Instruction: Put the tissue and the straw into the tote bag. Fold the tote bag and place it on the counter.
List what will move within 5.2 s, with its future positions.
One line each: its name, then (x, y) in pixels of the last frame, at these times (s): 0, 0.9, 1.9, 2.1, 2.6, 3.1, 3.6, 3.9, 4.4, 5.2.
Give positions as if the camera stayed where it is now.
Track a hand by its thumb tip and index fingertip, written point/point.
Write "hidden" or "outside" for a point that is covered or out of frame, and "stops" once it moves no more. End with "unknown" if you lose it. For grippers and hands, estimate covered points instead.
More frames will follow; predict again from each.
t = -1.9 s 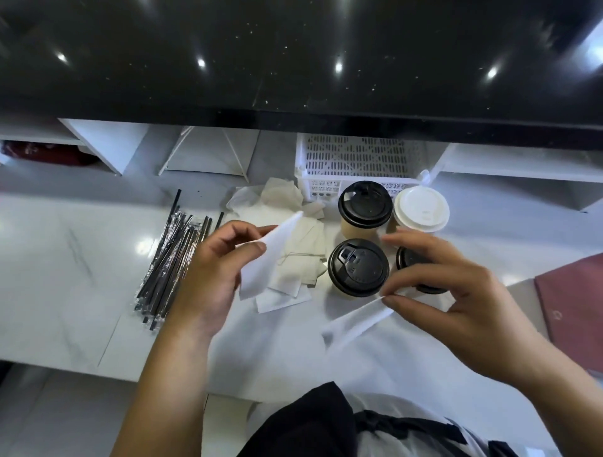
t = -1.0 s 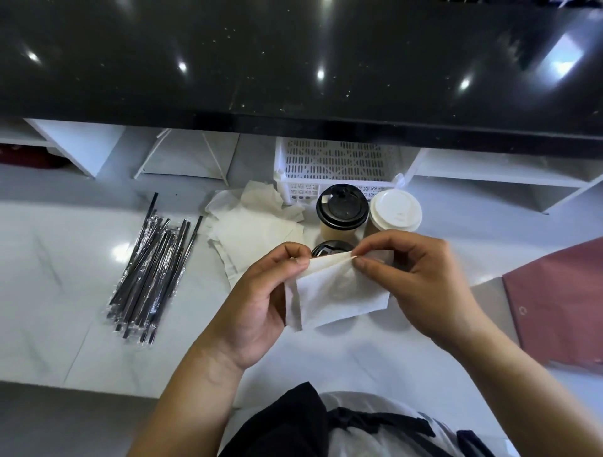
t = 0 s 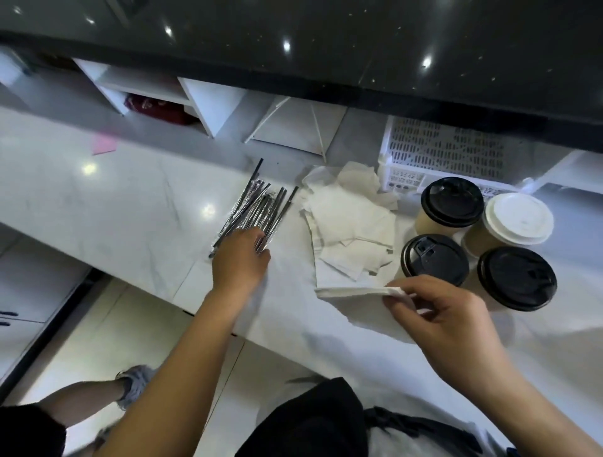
white paper tissues: (366, 303) (376, 305) (398, 292) (412, 293) (426, 309) (446, 343) (575, 381) outside hidden hidden
pair of wrapped black straws: hidden (294, 237) (400, 295) (409, 293) (430, 302) (428, 334) (547, 365) outside hidden hidden
left hand: (263, 249)/(263, 235) (291, 262)/(292, 259) (392, 326)/(383, 317) (365, 291)/(359, 289) (397, 304)/(420, 286) (430, 341)/(444, 311) (553, 379)/(592, 338) outside outside outside
right hand: (388, 299)/(382, 299) (401, 294)/(397, 289) (402, 298)/(396, 283) (411, 296)/(404, 278) (432, 302)/(431, 286) (428, 332)/(428, 311) (565, 366)/(561, 340) outside unknown

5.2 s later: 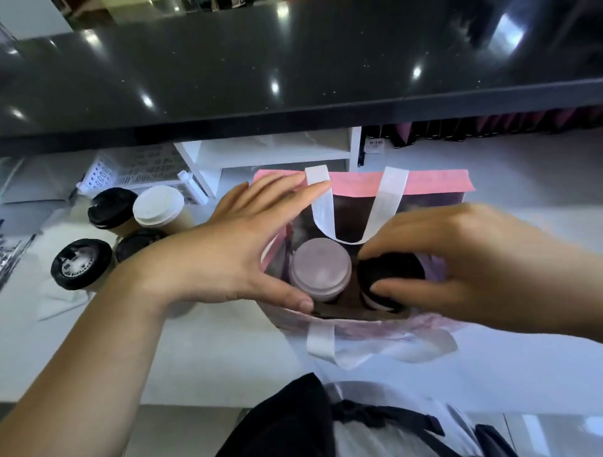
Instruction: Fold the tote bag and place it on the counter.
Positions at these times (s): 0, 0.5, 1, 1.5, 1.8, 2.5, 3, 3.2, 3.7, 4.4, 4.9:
pink cat-print tote bag: (363, 264) (371, 264) (364, 272) (360, 277) (361, 283) (361, 285) (353, 279) (352, 279) (353, 277) (348, 277) (345, 277)
left hand: (316, 307)/(337, 176) (324, 203)/(350, 168) (307, 193)/(347, 191) (302, 203)/(309, 223) (305, 202)/(319, 220) (274, 255)/(295, 243) (292, 263)/(292, 236) (315, 262)/(310, 228) (319, 303)/(313, 240) (389, 277)/(356, 260) (362, 311)/(356, 307)
right hand: (374, 286)/(358, 267) (448, 319)/(472, 164) (448, 282)/(448, 186) (437, 250)/(431, 243) (444, 254)/(430, 238) (455, 250)/(439, 235) (452, 258)/(438, 242) (448, 266)/(436, 252) (444, 257)/(439, 249) (425, 251)/(438, 243) (418, 246)/(411, 246)

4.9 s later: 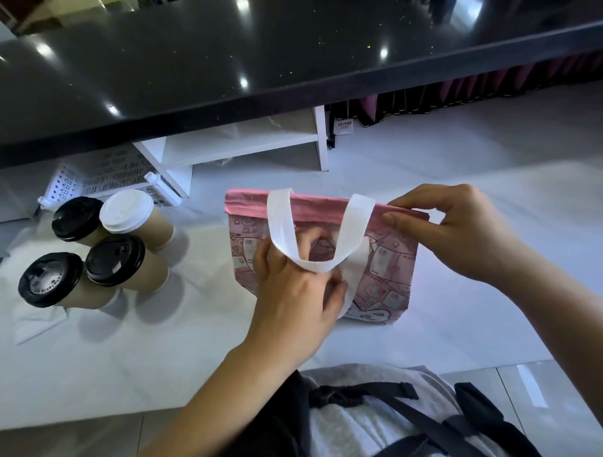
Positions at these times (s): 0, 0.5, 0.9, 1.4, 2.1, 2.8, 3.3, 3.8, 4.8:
pink cat-print tote bag: (324, 256) (321, 256) (324, 259) (319, 260) (322, 256) (329, 255) (331, 269) (337, 277) (410, 18)
left hand: (341, 286)/(336, 283) (212, 219)/(225, 242) (284, 215)/(295, 189) (271, 218)/(284, 200) (242, 224)/(253, 199) (246, 279)/(253, 263) (247, 272)/(252, 267) (232, 237)/(240, 225) outside
right hand: (387, 214)/(381, 215) (386, 221)/(379, 222) (374, 205)/(366, 182) (354, 221)/(369, 232) (411, 224)/(392, 219) (430, 296)/(420, 290) (421, 320)/(416, 321) (463, 278)/(465, 262) outside

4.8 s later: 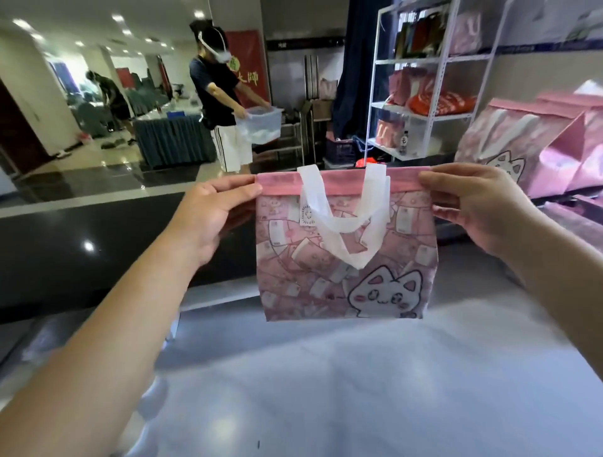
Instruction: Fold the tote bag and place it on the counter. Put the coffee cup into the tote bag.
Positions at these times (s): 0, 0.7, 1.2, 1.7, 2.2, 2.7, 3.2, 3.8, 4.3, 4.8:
pink cat-print tote bag: (346, 245) (350, 196) (343, 199) (404, 186) (439, 174) (435, 164) stops
pink cat-print tote bag: (570, 236) (570, 236) (570, 236) (570, 236) (570, 236) (570, 236) outside (561, 275) (360, 344) (204, 370)
left hand: (260, 191)/(265, 181) (345, 136)/(346, 126) (460, 208)/(405, 185) (468, 191)/(434, 162) (491, 176)/(474, 145) (489, 191)/(485, 159) (595, 248)/outside (489, 297)/(489, 300) (340, 383)/(347, 372) (111, 430)/(126, 404)
right hand: (418, 178)/(416, 177) (443, 145)/(435, 142) (424, 167)/(420, 159) (499, 164)/(488, 164) (502, 188)/(511, 157) (535, 211)/(534, 188) outside (557, 267)/(547, 263) (355, 297)/(342, 291) (263, 311)/(245, 304)

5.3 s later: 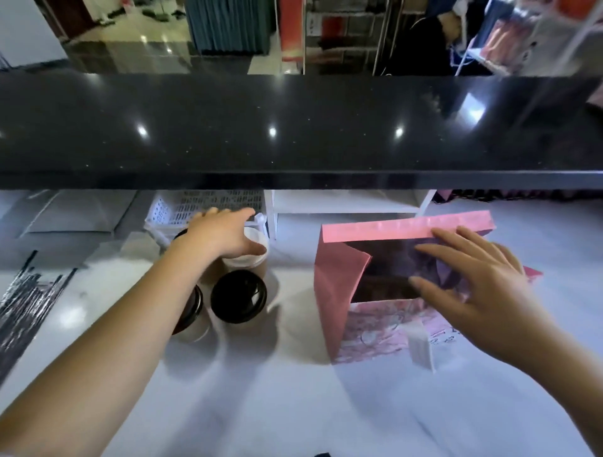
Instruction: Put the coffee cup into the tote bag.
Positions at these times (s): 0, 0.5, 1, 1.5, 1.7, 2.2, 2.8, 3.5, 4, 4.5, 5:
pink cat-print tote bag: (400, 292) (400, 292) (400, 292) (400, 292) (400, 292) (400, 292) (414, 278) (419, 281) (415, 289) (410, 295) (410, 295)
paper coffee cup with white lid: (247, 247) (247, 230) (332, 184) (407, 222) (430, 234) (483, 214) (375, 282) (367, 301) (365, 300) (376, 289) (376, 289)
left hand: (266, 247)/(257, 218) (261, 239)/(259, 203) (344, 200)/(332, 80) (380, 287)/(385, 169) (385, 293)/(415, 188) (379, 285)/(374, 219) (381, 331)/(368, 215) (377, 332)/(370, 215) (377, 329)/(375, 217) (314, 255)/(318, 221) (256, 322)/(242, 280)
right hand: (418, 284)/(415, 253) (406, 257)/(405, 238) (332, 234)/(351, 117) (487, 212)/(443, 141) (506, 252)/(450, 149) (488, 250)/(498, 161) (377, 293)/(359, 245) (382, 309)/(347, 283) (369, 329)/(337, 273) (395, 273)/(408, 230) (392, 281)/(397, 244)

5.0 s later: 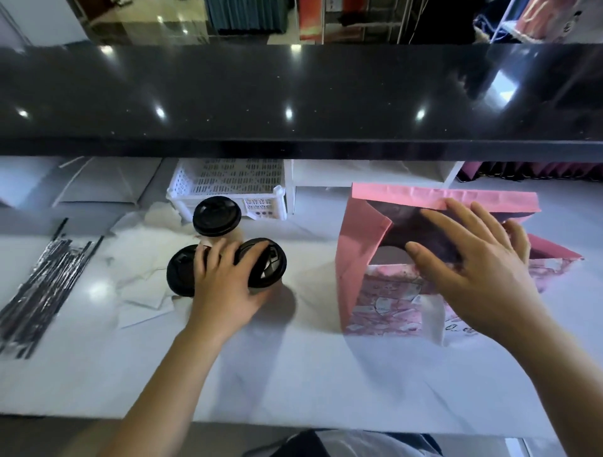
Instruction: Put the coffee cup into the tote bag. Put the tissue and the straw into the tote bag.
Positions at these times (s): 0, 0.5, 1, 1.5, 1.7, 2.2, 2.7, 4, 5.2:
pink cat-print tote bag: (433, 264) (433, 264) (433, 264) (433, 264) (433, 264) (437, 256) (429, 240) (458, 251) (454, 286)
paper coffee cup with black lid: (260, 266) (311, 221) outside outside outside (540, 165) (463, 254) (442, 273) hidden
left hand: (274, 289)/(261, 249) (330, 252)/(313, 200) outside outside outside (459, 289)/(454, 180) (455, 297)/(442, 173) (458, 317)/(447, 193) (263, 400)/(195, 357)
right hand: (417, 244)/(421, 212) (494, 242)/(493, 185) outside outside outside (542, 212)/(509, 146) (471, 280)/(461, 242) (455, 279)/(428, 259) (313, 411)/(271, 353)

